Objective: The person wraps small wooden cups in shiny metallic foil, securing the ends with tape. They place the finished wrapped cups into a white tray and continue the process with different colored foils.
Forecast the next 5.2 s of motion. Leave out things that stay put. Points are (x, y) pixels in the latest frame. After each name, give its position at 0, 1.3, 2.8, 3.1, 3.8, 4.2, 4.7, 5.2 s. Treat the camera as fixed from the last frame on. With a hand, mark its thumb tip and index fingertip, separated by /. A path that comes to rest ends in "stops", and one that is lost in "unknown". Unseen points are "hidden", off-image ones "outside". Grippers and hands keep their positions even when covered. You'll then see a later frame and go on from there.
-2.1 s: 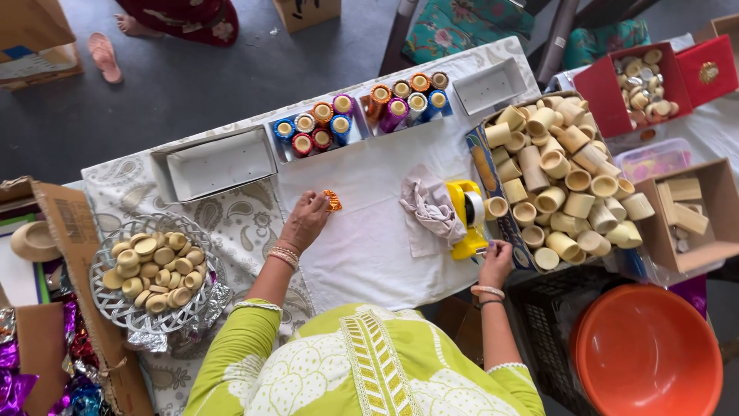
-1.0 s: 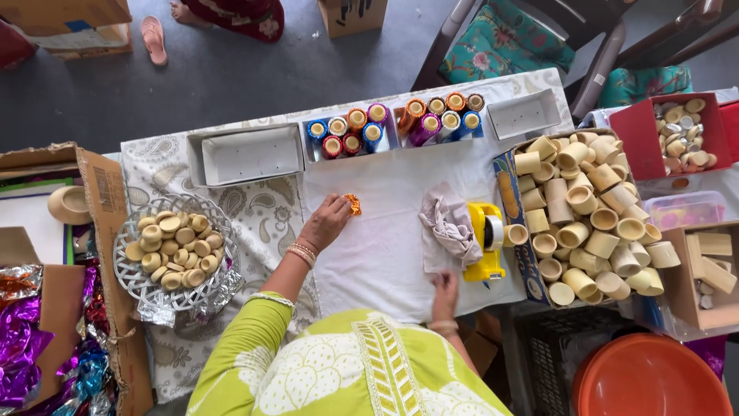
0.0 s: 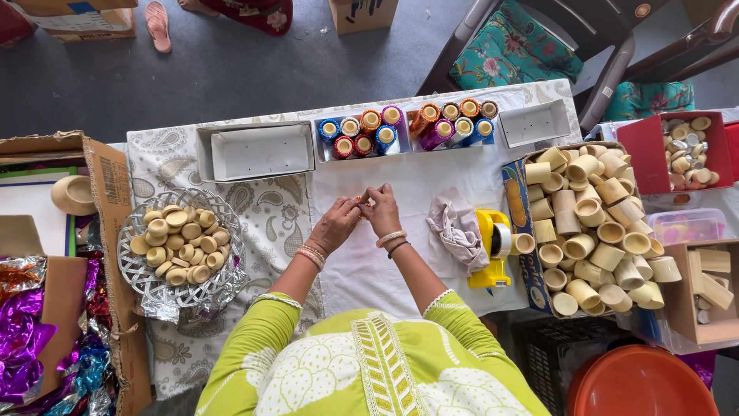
orange foil-wrapped stack of wooden cups: (364, 203) (358, 195) (350, 197) stops
left hand: (360, 217)/(360, 209) (345, 200)/(340, 188) (343, 195)/(342, 187) (345, 204)/(338, 190) (343, 201)/(343, 194) (345, 190)/(343, 190) (343, 191)/(345, 180) (350, 207)/(352, 198)
right hand: (359, 204)/(365, 199) (384, 207)/(389, 192) (356, 198)/(357, 178) (351, 196)/(355, 184) (357, 205)/(348, 193) (364, 201)/(354, 194) (353, 191)/(354, 186) (357, 193)/(359, 186)

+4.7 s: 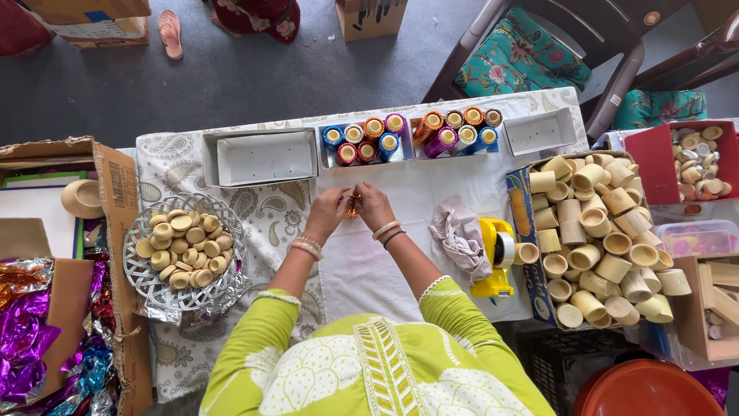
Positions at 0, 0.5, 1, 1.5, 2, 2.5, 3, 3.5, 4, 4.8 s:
left hand: (347, 199)/(348, 189) (353, 215)/(355, 207) (351, 216)/(351, 200) (349, 216)/(349, 199) (343, 210)/(350, 205) (351, 202)/(352, 198) (350, 199)/(352, 196) (348, 197)/(350, 197) (350, 197)/(350, 196) (342, 192)/(345, 178)
right hand: (356, 199)/(357, 194) (360, 202)/(362, 194) (356, 215)/(353, 204) (355, 217)/(352, 208) (356, 216)/(357, 201) (357, 218)/(355, 206) (354, 200)/(361, 194) (355, 201)/(361, 192) (355, 218)/(354, 208) (352, 220)/(354, 208)

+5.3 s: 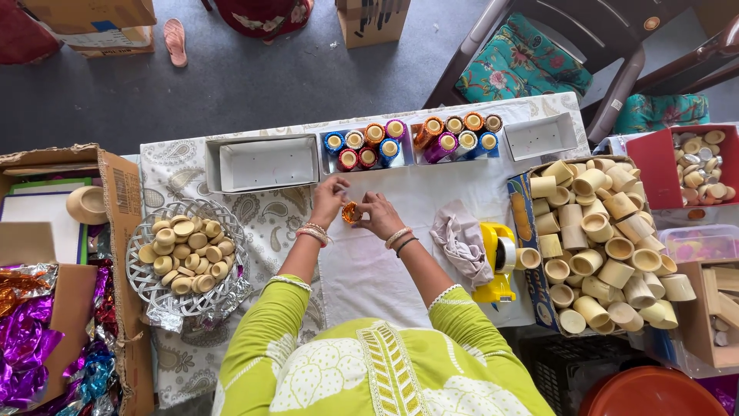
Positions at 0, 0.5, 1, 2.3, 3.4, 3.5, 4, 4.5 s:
left hand: (342, 192)/(348, 185) (349, 211)/(348, 205) (353, 219)/(358, 211) (350, 222)/(362, 209) (355, 222)/(355, 210) (352, 217)/(351, 205) (354, 206)/(353, 202) (349, 221)/(347, 212)
right hand: (353, 226)/(355, 215) (353, 220)/(358, 213) (355, 217)/(359, 209) (375, 198)/(371, 189) (358, 204)/(357, 196) stops

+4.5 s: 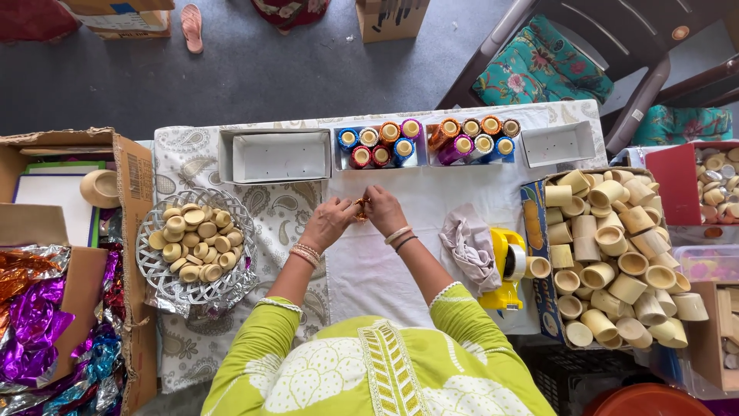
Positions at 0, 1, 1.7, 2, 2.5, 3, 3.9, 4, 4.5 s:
left hand: (356, 219)/(355, 209) (353, 217)/(356, 205) (353, 217)/(354, 210) (355, 220)/(356, 207) (351, 217)/(355, 206) (349, 217)/(355, 214) (260, 221)/(265, 214) (234, 231)/(224, 221) (232, 245)/(218, 238)
right hand: (366, 202)/(368, 197) (365, 220)/(363, 209) (362, 200)/(365, 196) (361, 203)/(365, 197) (378, 215)/(365, 207) (373, 215)/(364, 208) (367, 221)/(365, 210) (365, 222)/(366, 206) (425, 233)/(430, 220)

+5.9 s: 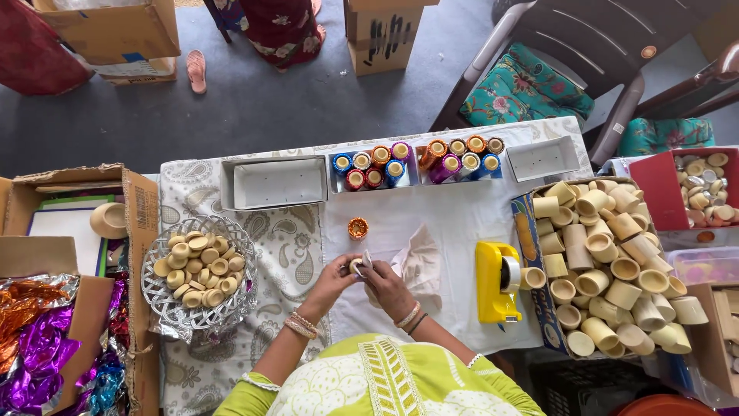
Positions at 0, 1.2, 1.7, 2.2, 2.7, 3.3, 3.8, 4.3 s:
orange foil-wrapped stack of wooden cups: (358, 229) (356, 228) (359, 228) (360, 230) (397, 213) (423, 167) stops
small round wooden lid: (357, 266) (356, 223) (360, 225) (360, 227) (402, 213) (425, 164) stops
pale pink cloth rag: (413, 269) (456, 246) stops
left hand: (358, 274)/(362, 256) (359, 231)/(359, 217) (358, 237)/(361, 217) (368, 243)/(353, 218) (348, 269)/(344, 238) (351, 279)/(346, 246) stops
right hand: (362, 282)/(360, 266) (366, 223)/(368, 218) (364, 221)/(369, 220) (363, 244)/(358, 212) (387, 227)/(396, 203) (410, 175)/(426, 154) stops

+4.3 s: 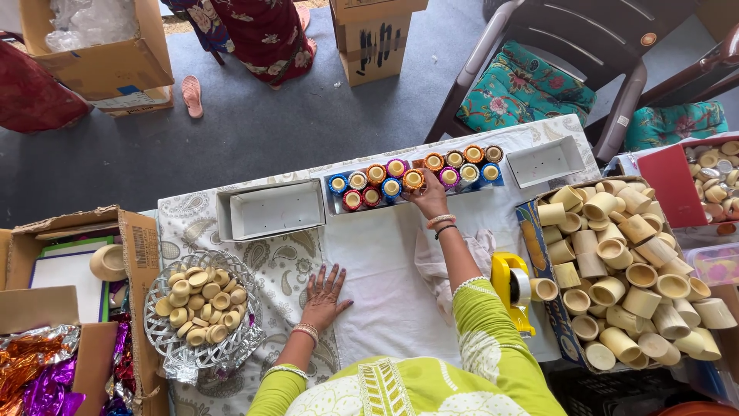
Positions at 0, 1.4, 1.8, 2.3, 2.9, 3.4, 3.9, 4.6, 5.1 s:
orange foil-wrapped stack of wooden cups: (412, 181) (413, 183) (414, 183) (422, 190) (396, 224) (374, 245) (302, 198) (303, 200) (380, 252)
small round wooden lid: (413, 179) (414, 181) (416, 181) (425, 188) (403, 220) (380, 241) (303, 195) (304, 197) (382, 252)
left hand: (352, 302)/(344, 269) (358, 207)/(352, 189) (359, 205)/(355, 187) (366, 211)/(362, 191) (396, 245)/(392, 215) (374, 261)/(369, 234) (316, 204)/(296, 190) (317, 207)/(299, 191) (360, 262)/(351, 234)
right hand: (401, 194)/(415, 170) (402, 194)/(416, 171) (402, 194)/(416, 171) (409, 200)/(423, 178) (398, 237)/(401, 212) (379, 257)/(379, 231) (400, 267)/(396, 252) (368, 270)/(368, 258) (367, 266)/(374, 238)

